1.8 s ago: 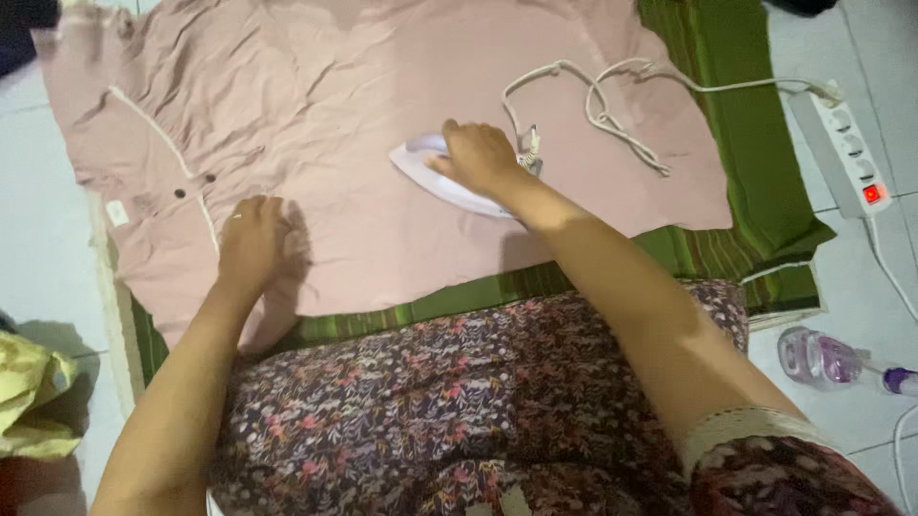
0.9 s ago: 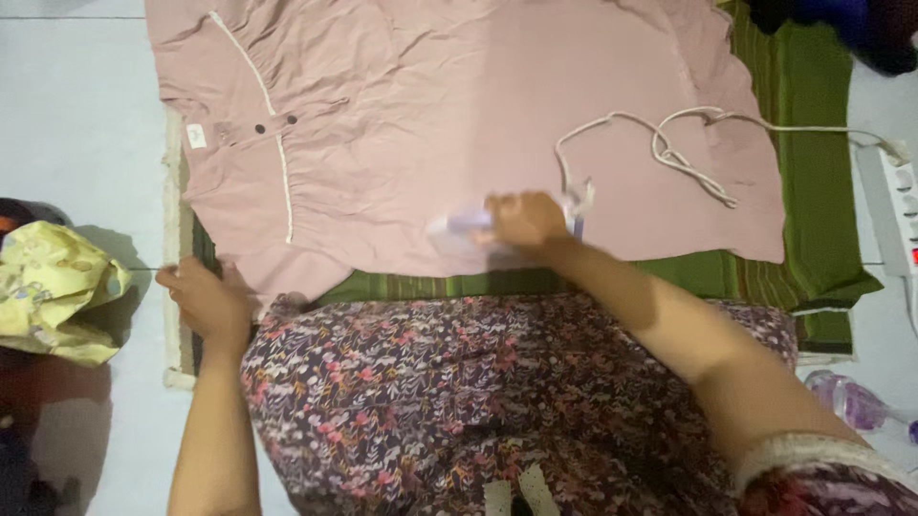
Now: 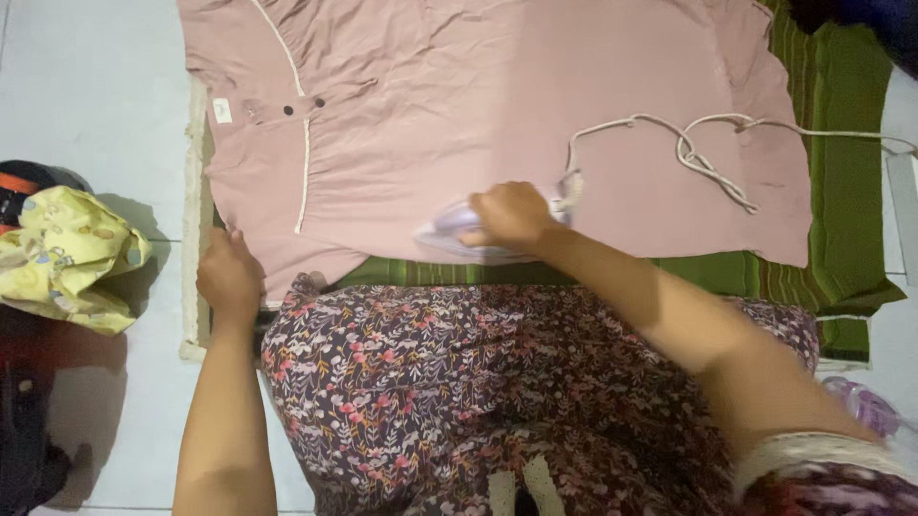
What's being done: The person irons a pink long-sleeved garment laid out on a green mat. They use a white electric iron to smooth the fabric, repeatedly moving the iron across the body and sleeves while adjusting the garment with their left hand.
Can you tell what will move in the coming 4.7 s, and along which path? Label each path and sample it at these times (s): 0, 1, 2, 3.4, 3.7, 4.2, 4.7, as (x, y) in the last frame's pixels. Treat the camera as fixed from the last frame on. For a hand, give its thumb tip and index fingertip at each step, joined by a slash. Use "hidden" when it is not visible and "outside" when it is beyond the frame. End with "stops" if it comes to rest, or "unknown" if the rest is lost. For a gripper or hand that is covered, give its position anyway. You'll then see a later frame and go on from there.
white and lilac electric iron: (491, 229) (462, 239) (367, 226) (299, 204) (266, 184) (252, 190) (335, 231)
pink buttoned garment: (488, 112) (475, 116) (472, 108) stops
left hand: (237, 233)/(229, 242) (240, 225)/(216, 229) (217, 217)/(209, 226) (202, 198)/(196, 208) (225, 249)/(203, 245) (221, 255)/(199, 251) (219, 256)/(201, 247)
right hand: (468, 237)/(495, 222) (430, 254)/(458, 221) (334, 233)/(356, 204) (261, 200)/(290, 183) (231, 179)/(254, 165) (222, 200)/(239, 176) (309, 242)/(315, 221)

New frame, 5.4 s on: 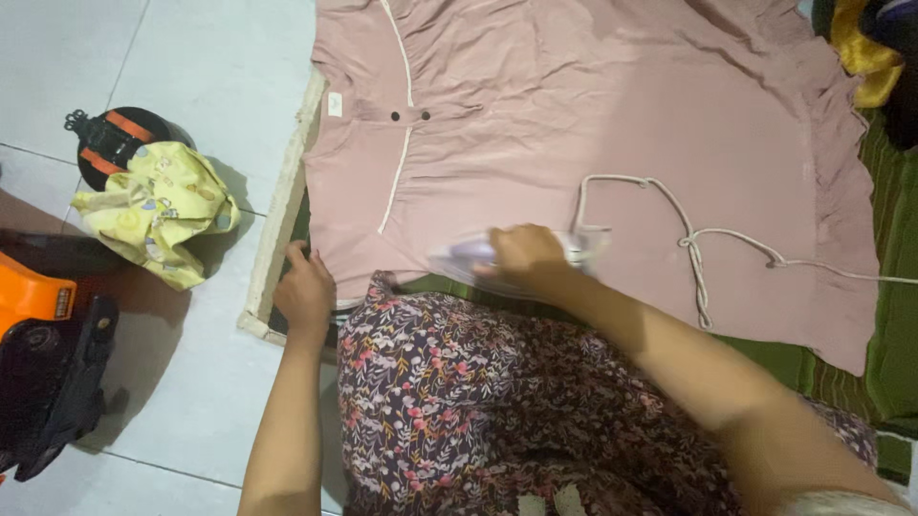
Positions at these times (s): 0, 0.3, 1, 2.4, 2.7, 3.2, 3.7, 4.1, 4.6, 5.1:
white and lilac electric iron: (506, 261) (486, 254) (571, 202) (484, 169) (476, 168) (478, 190) (553, 179) (620, 188) (668, 190) (644, 188)
pink buttoned garment: (581, 140) (574, 137) (580, 131) (575, 120) (576, 118) (581, 124) (578, 125) (574, 118) (579, 122) (588, 137)
left hand: (317, 251)/(300, 243) (312, 252)/(303, 247) (352, 158)/(337, 136) (370, 101)/(359, 98) (367, 101)/(355, 95) (373, 101)/(355, 102) (364, 101)/(350, 98) (364, 98)/(351, 90) (362, 91)/(344, 79) (508, 101)/(505, 64)
right hand: (478, 271)/(501, 252) (454, 261)/(474, 239) (537, 199)/(550, 181) (458, 166)/(489, 160) (444, 160)/(471, 154) (446, 181)/(476, 170) (528, 180)/(544, 164) (591, 196)/(614, 176) (637, 189)/(648, 174) (622, 184)/(642, 167)

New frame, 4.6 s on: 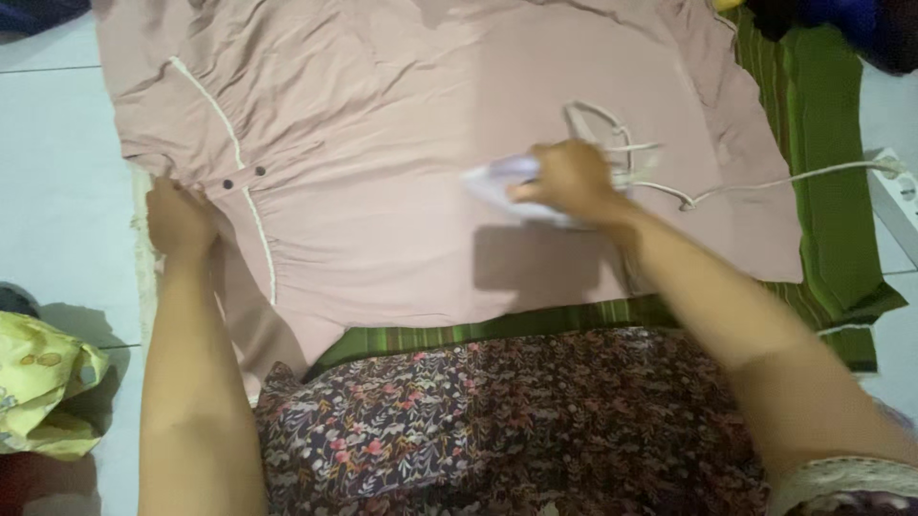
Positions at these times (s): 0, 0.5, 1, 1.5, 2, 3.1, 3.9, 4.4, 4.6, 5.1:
white and lilac electric iron: (542, 188) (522, 191) (522, 116) (496, 74) (465, 74) (422, 87) (404, 131) (409, 132) (433, 165) (417, 184)
left hand: (200, 190)/(174, 184) (354, 151)/(336, 114) (339, 146)/(311, 114) (330, 145)/(307, 113) (332, 152)/(311, 119) (328, 148)/(293, 116) (326, 152)/(284, 113) (326, 154)/(282, 112) (325, 152)/(283, 113) (317, 154)/(281, 110)
right hand: (512, 197)/(519, 177) (498, 196)/(513, 170) (497, 110)/(512, 90) (467, 56)/(478, 46) (433, 43)/(462, 35) (385, 55)/(411, 49) (368, 112)/(394, 100) (372, 114)/(398, 103) (401, 153)/(434, 133) (382, 169)/(411, 152)

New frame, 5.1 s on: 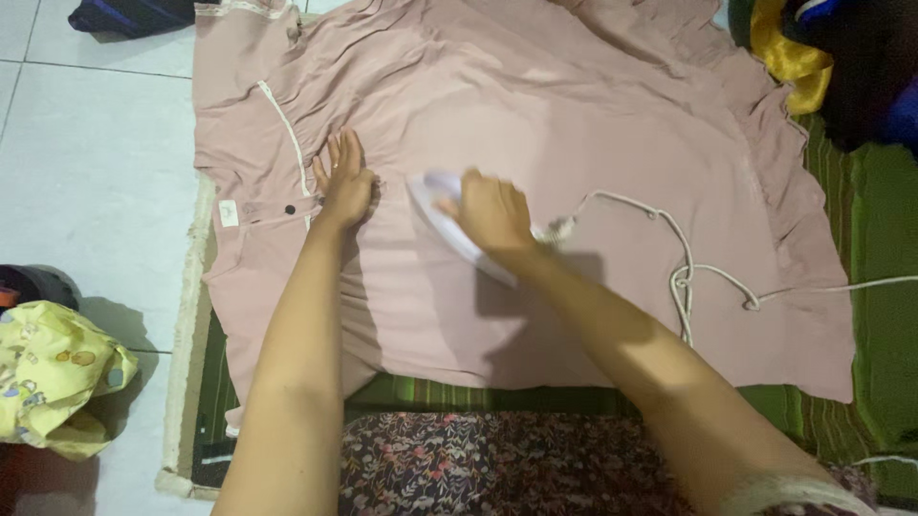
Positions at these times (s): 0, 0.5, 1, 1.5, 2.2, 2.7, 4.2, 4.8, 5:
white and lilac electric iron: (470, 224) (445, 216) (447, 209) (469, 188) (575, 136) (628, 184) (506, 216) (699, 258) (779, 230)
left hand: (373, 175)/(347, 128) (380, 181)/(348, 129) (380, 181)/(346, 126) (379, 183)/(342, 124) (376, 180)/(344, 124) (373, 179)/(339, 122) (371, 169)/(339, 115) (488, 192)/(488, 148) (565, 216)/(572, 172)
right hand: (439, 204)/(470, 191) (412, 194)/(443, 187) (415, 187)/(447, 177) (437, 166)/(468, 156) (547, 107)/(555, 92) (586, 161)/(620, 156) (466, 209)/(489, 196) (623, 236)/(653, 224) (700, 196)/(724, 197)

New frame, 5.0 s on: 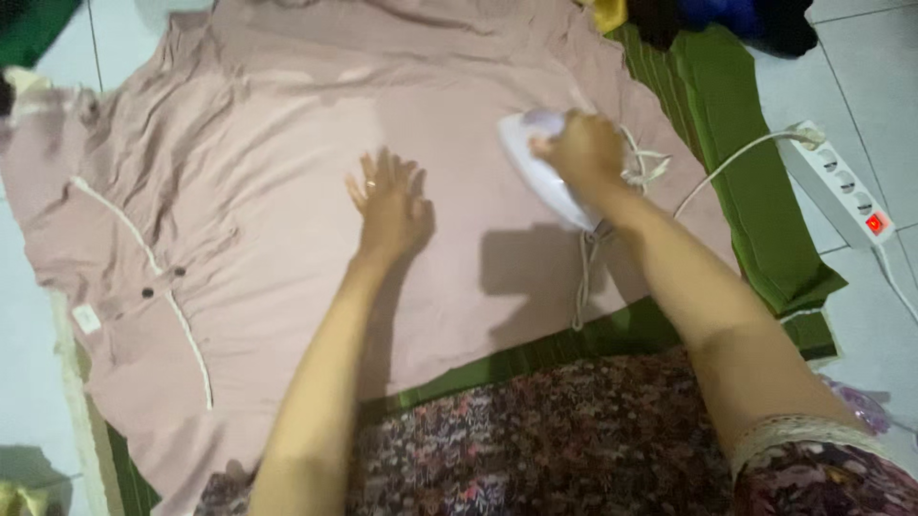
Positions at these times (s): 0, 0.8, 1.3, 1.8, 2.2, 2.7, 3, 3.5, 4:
white and lilac electric iron: (559, 166) (721, 174) (769, 161) (815, 130) (838, 91) (854, 99) (833, 75) stops
pink buttoned garment: (366, 193) (366, 193) (366, 193) (366, 193) (366, 193) (366, 193) (366, 183) (316, 171) (317, 181)
left hand: (421, 206)/(412, 163) (554, 254)/(566, 211) (608, 277)/(622, 259) (617, 295)/(627, 281) (637, 295)/(652, 275) (717, 309)/(733, 303) (601, 310)/(626, 277) (441, 267)/(431, 263) (427, 334)/(451, 309)
right hand: (533, 147)/(557, 141) (691, 137)/(722, 149) (735, 128)/(750, 112) (802, 96)/(830, 112) (842, 82)/(850, 81) (820, 137)/(852, 130) (680, 202)/(710, 188) (676, 129)/(693, 128) (672, 204)/(694, 204)

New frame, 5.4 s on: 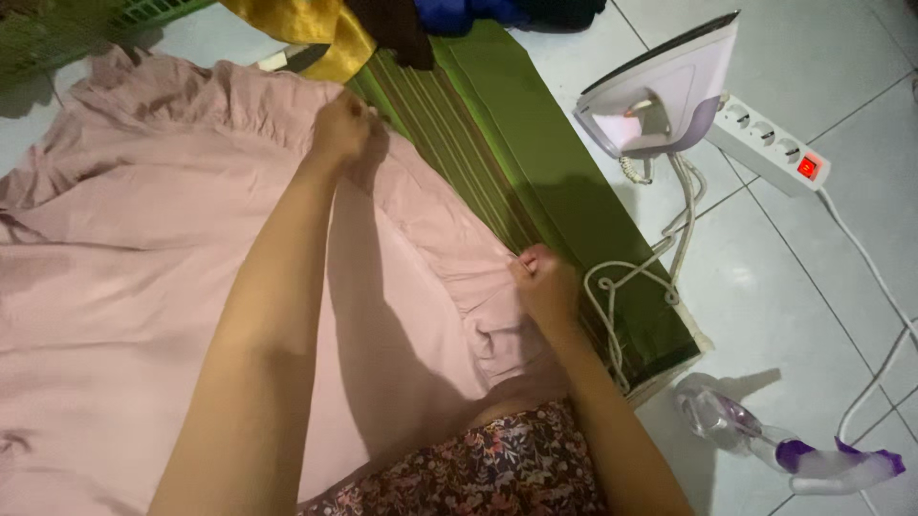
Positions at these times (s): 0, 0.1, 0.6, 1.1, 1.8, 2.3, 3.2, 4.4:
white and lilac electric iron: (660, 97) (660, 97) (644, 93) (463, 281) (467, 270) (458, 275) (471, 205) (451, 218)
left hand: (368, 111)/(361, 108) (372, 113)/(367, 101) (378, 167)/(390, 161) (375, 134)/(386, 123) (361, 111)/(355, 111) (362, 111)/(351, 120) (370, 177)/(341, 148) (325, 183)/(320, 183)
right hand: (510, 259)/(522, 258) (534, 246)/(553, 242) (657, 109)/(691, 90) (434, 268)/(442, 244) (448, 238)/(476, 224) (424, 261)/(433, 228) (440, 168)/(478, 160) (419, 185)/(452, 173)

